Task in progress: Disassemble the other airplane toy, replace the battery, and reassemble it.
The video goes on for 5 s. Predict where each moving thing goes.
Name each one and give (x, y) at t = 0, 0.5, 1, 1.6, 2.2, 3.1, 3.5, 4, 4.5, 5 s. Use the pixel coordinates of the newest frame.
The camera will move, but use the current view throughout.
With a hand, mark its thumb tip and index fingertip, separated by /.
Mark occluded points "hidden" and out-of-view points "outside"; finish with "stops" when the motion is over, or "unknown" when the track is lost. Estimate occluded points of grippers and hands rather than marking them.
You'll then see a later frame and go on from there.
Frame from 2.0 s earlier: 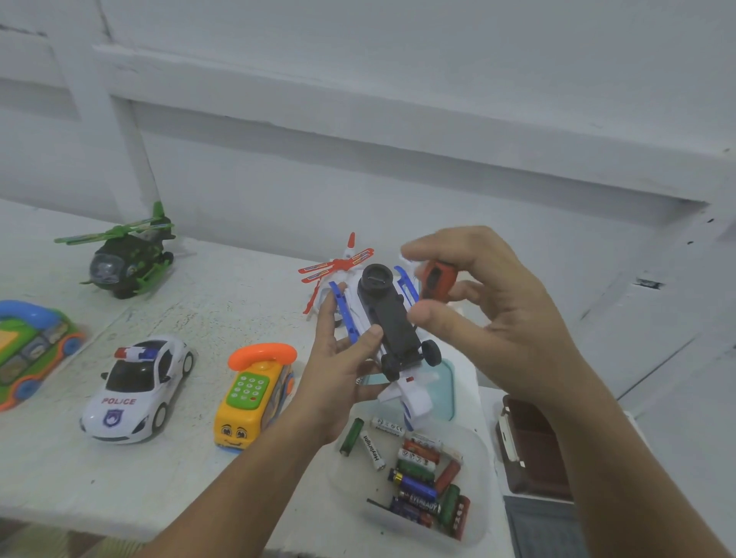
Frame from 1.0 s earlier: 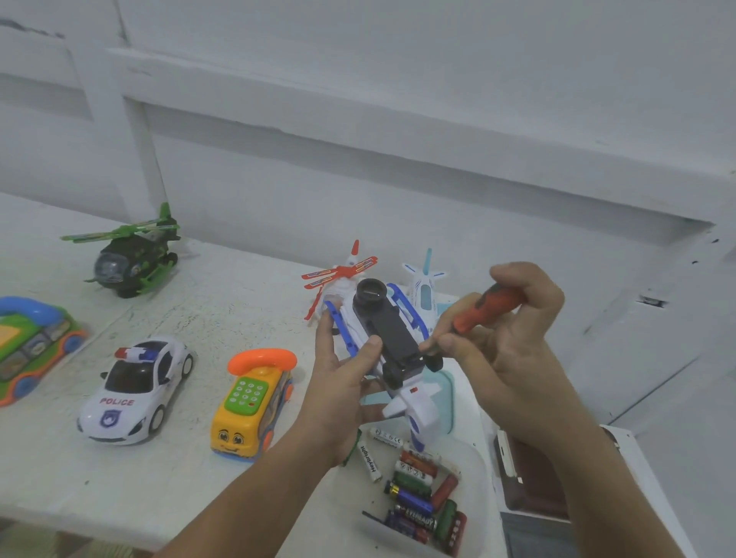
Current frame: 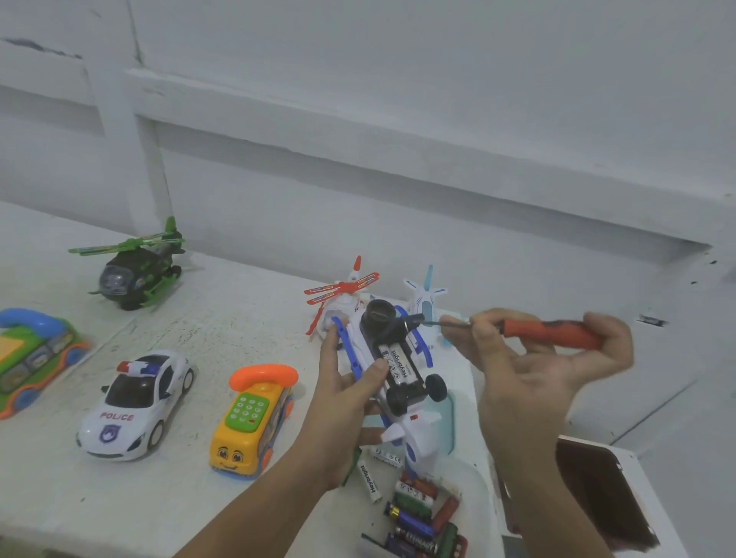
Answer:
white and blue toy helicopter: (391, 359) (397, 375) (389, 382) (389, 393) (391, 401) (397, 409) (395, 417) (401, 409) (396, 402) (391, 394)
red-handled screwdriver: (527, 330) (481, 276) (484, 321) (471, 326) (491, 329) (497, 361) (510, 360) (547, 407) (545, 440) (492, 433)
white battery: (404, 364) (404, 364) (404, 364) (404, 364) (393, 418) (406, 441) (400, 446) (423, 467) outside outside
white battery: (392, 367) (392, 367) (392, 367) (392, 367) (392, 367) (392, 367) (392, 367) (392, 367) (392, 367) (408, 433)
left hand: (388, 360)/(348, 312) (385, 356)/(353, 320) (371, 351)/(354, 328) (377, 359)/(354, 322) (378, 367)/(352, 326) (386, 374)/(366, 332) (388, 375)/(368, 338) (396, 374)/(374, 326) (393, 377)/(370, 331) (382, 369)/(350, 328)
right hand: (478, 324)/(569, 316) (447, 278)/(506, 236) (445, 332)/(501, 283) (429, 339)/(473, 289) (453, 343)/(500, 286) (453, 362)/(514, 321) (473, 367)/(528, 320) (503, 413)/(564, 364) (503, 442)/(569, 402) (454, 427)/(508, 409)

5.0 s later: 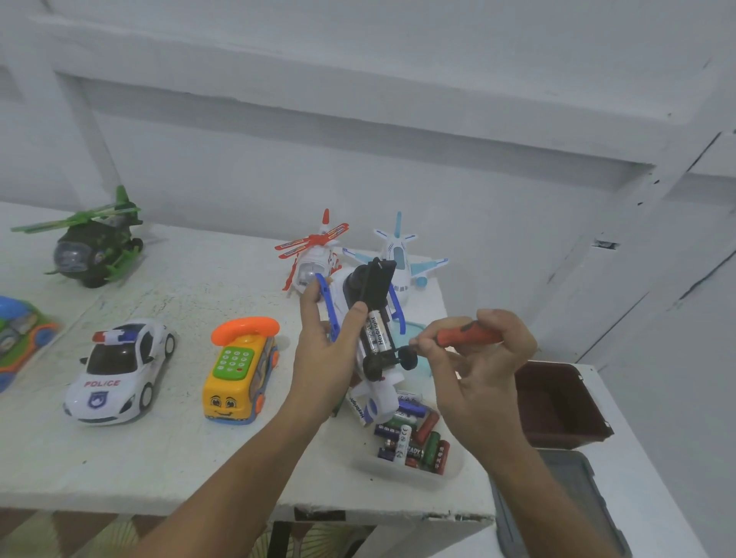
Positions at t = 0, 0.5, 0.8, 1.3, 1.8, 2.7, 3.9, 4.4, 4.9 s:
white and blue toy helicopter: (368, 326) (369, 320) (372, 331) (379, 335) (378, 334) (380, 333) (384, 322) stops
red-handled screwdriver: (458, 336) (479, 346) (503, 352) (456, 298) (476, 304) (439, 280) (446, 259) (448, 245) (461, 247)
white battery: (378, 333) (382, 324) (391, 341) (395, 348) (362, 399) stops
left hand: (357, 303)/(322, 270) (360, 294)/(323, 268) (375, 302)/(331, 266) (372, 312)/(344, 272) (375, 304)/(341, 270) (363, 306)/(336, 273) (370, 294)/(347, 264) (375, 291)/(347, 265) (379, 284)/(345, 262)
right hand: (426, 340)/(468, 310) (439, 341)/(504, 333) (465, 344)/(531, 329) (427, 308)/(472, 268) (442, 309)/(496, 269) (413, 289)/(444, 250) (420, 273)/(449, 230) (420, 265)/(444, 212) (431, 266)/(462, 212)

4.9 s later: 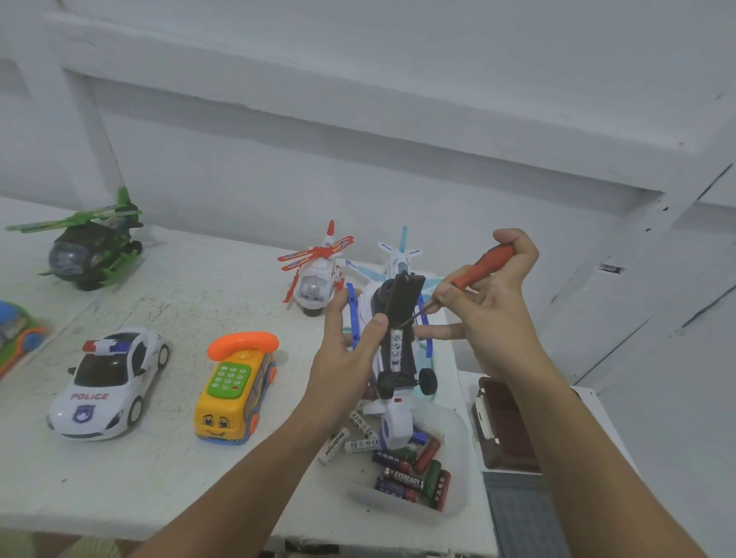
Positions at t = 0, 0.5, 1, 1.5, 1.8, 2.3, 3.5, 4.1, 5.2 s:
white and blue toy helicopter: (392, 345) (389, 349) (388, 356) (392, 361) (393, 357) (368, 337) (291, 257) (273, 256) (264, 253)
red-handled screwdriver: (474, 273) (488, 306) (450, 322) (464, 332) (469, 339) (498, 329) hidden (436, 355) (436, 355)
white battery: (396, 350) (398, 367) (399, 379) (408, 392) (416, 416) (394, 470) stops
black Eveready battery: hidden hidden hidden hidden hidden hidden (340, 365) (347, 360) (278, 242)
left hand: (386, 307)/(351, 280) (382, 315)/(354, 277) (386, 323)/(363, 283) (403, 339)/(373, 288) (402, 338)/(370, 287) (360, 307)/(328, 274) (271, 228)/(262, 214) (256, 229)/(247, 209) (250, 228)/(235, 206)
right hand: (441, 291)/(477, 238) (451, 327)/(488, 264) (420, 333)/(460, 292) (427, 345)/(468, 305) (433, 351)/(475, 308) (482, 331)/(503, 283) (391, 314)/(398, 316) (350, 354)/(353, 346) (300, 237)/(285, 226)

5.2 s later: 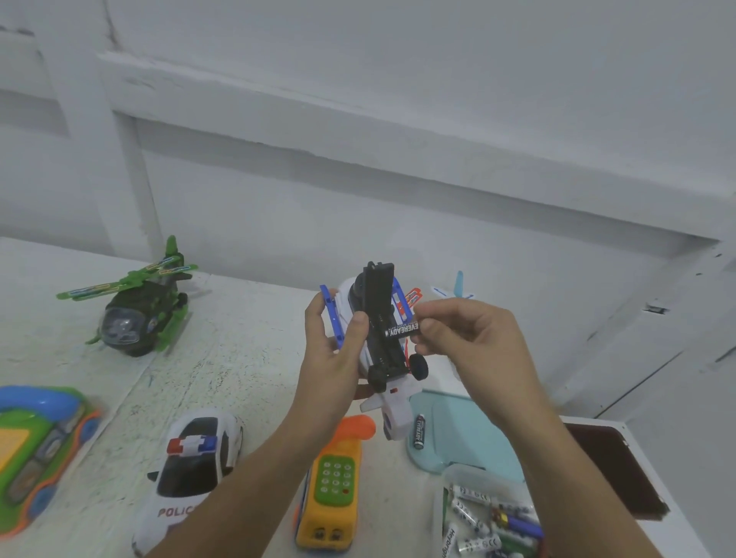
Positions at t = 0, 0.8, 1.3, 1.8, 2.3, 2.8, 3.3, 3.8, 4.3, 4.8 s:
white and blue toy helicopter: (377, 337) (381, 333) (385, 331) (383, 327) (403, 344) (435, 354) (448, 358) (443, 351) (463, 369) (455, 367)
black Eveready battery: (401, 329) (384, 340) (388, 337) (382, 344) (382, 344) hidden hidden hidden hidden hidden
black Eveready battery: (419, 431) (419, 431) (419, 431) (419, 431) (470, 350) (501, 363) (529, 372) (583, 414) stops
left hand: (362, 309)/(340, 281) (366, 306)/(347, 276) (370, 304)/(350, 274) (366, 307)/(342, 278) (385, 322)/(363, 291) (425, 332)/(392, 296) (436, 332)/(413, 304) (427, 325)/(403, 304) (445, 340)/(428, 322) (440, 337)/(418, 324)
right hand: (424, 323)/(415, 314) (395, 343)/(381, 342) (401, 350)/(394, 375) (437, 393)/(435, 388) (452, 364)/(452, 346) (453, 352)/(462, 343) (466, 349)/(468, 340) (482, 328)/(492, 332) (487, 325)/(487, 320) (489, 328)/(480, 323)

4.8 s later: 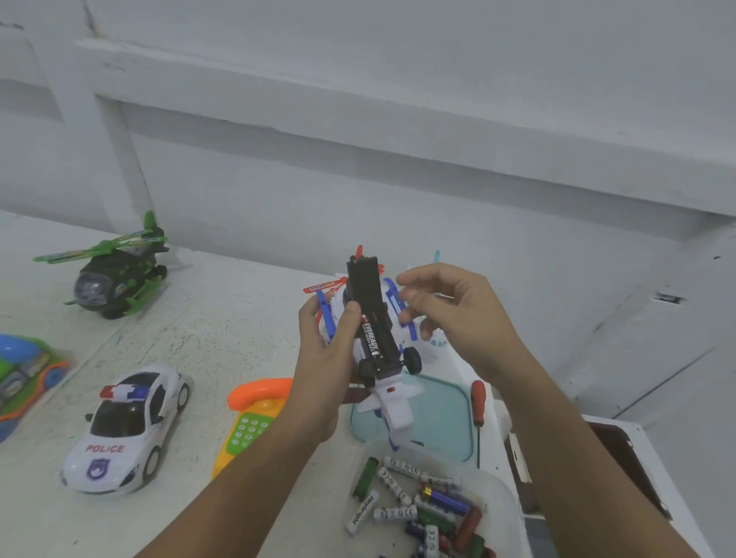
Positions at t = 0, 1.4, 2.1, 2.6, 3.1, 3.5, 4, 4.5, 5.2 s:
white and blue toy helicopter: (373, 334) (374, 346) (382, 349) (388, 348) (397, 353) (388, 344) (393, 349) stops
green battery: hidden (407, 328) (393, 347) (399, 347) (409, 357) hidden hidden hidden hidden
left hand: (356, 301)/(341, 289) (359, 319)/(339, 294) (365, 323)/(342, 298) (376, 320)/(348, 291) (378, 323)/(353, 295) (367, 318)/(354, 297) (374, 321)/(357, 299) (377, 324)/(362, 303) (396, 335)/(362, 306)
right hand: (408, 295)/(398, 289) (416, 337)/(403, 327) (386, 354)/(409, 345) (401, 360)/(412, 349) (421, 281)/(395, 265) (416, 348)/(404, 346) (425, 366)/(407, 360) (422, 373)/(405, 364) (422, 378)/(406, 371)

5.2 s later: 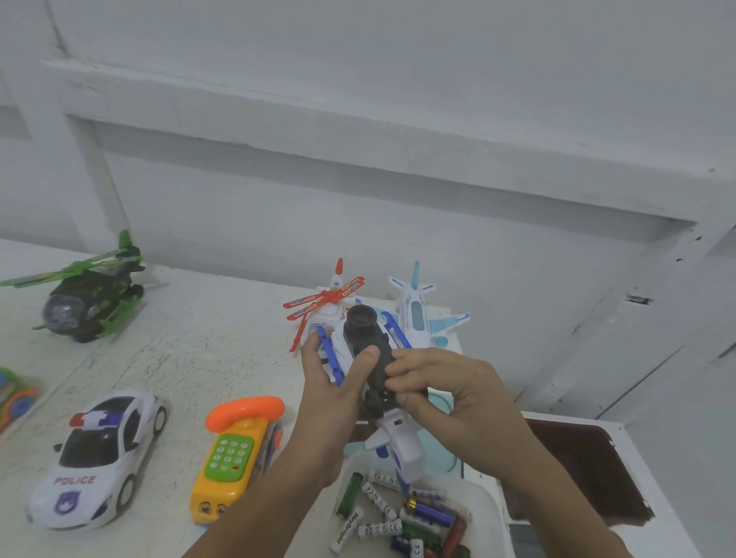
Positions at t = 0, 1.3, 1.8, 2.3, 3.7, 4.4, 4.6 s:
white and blue toy helicopter: (370, 362) (375, 365) (374, 368) (376, 367) (376, 375) (379, 372) (382, 378)
red-handled screwdriver: hidden (476, 314) (450, 334) (454, 337) (427, 352) (454, 356) (433, 394)
left hand: (374, 347)/(340, 320) (378, 356)/(335, 321) (377, 358)/(335, 324) (380, 357)/(335, 323) (381, 362)/(336, 327) (386, 363)/(336, 322) (387, 369)/(338, 327)
right hand: (400, 390)/(384, 383) (479, 311)/(515, 268) (448, 339)/(474, 294) (450, 339)/(478, 293) (437, 337)/(434, 317) (421, 378)/(444, 358) (418, 358)/(445, 346)

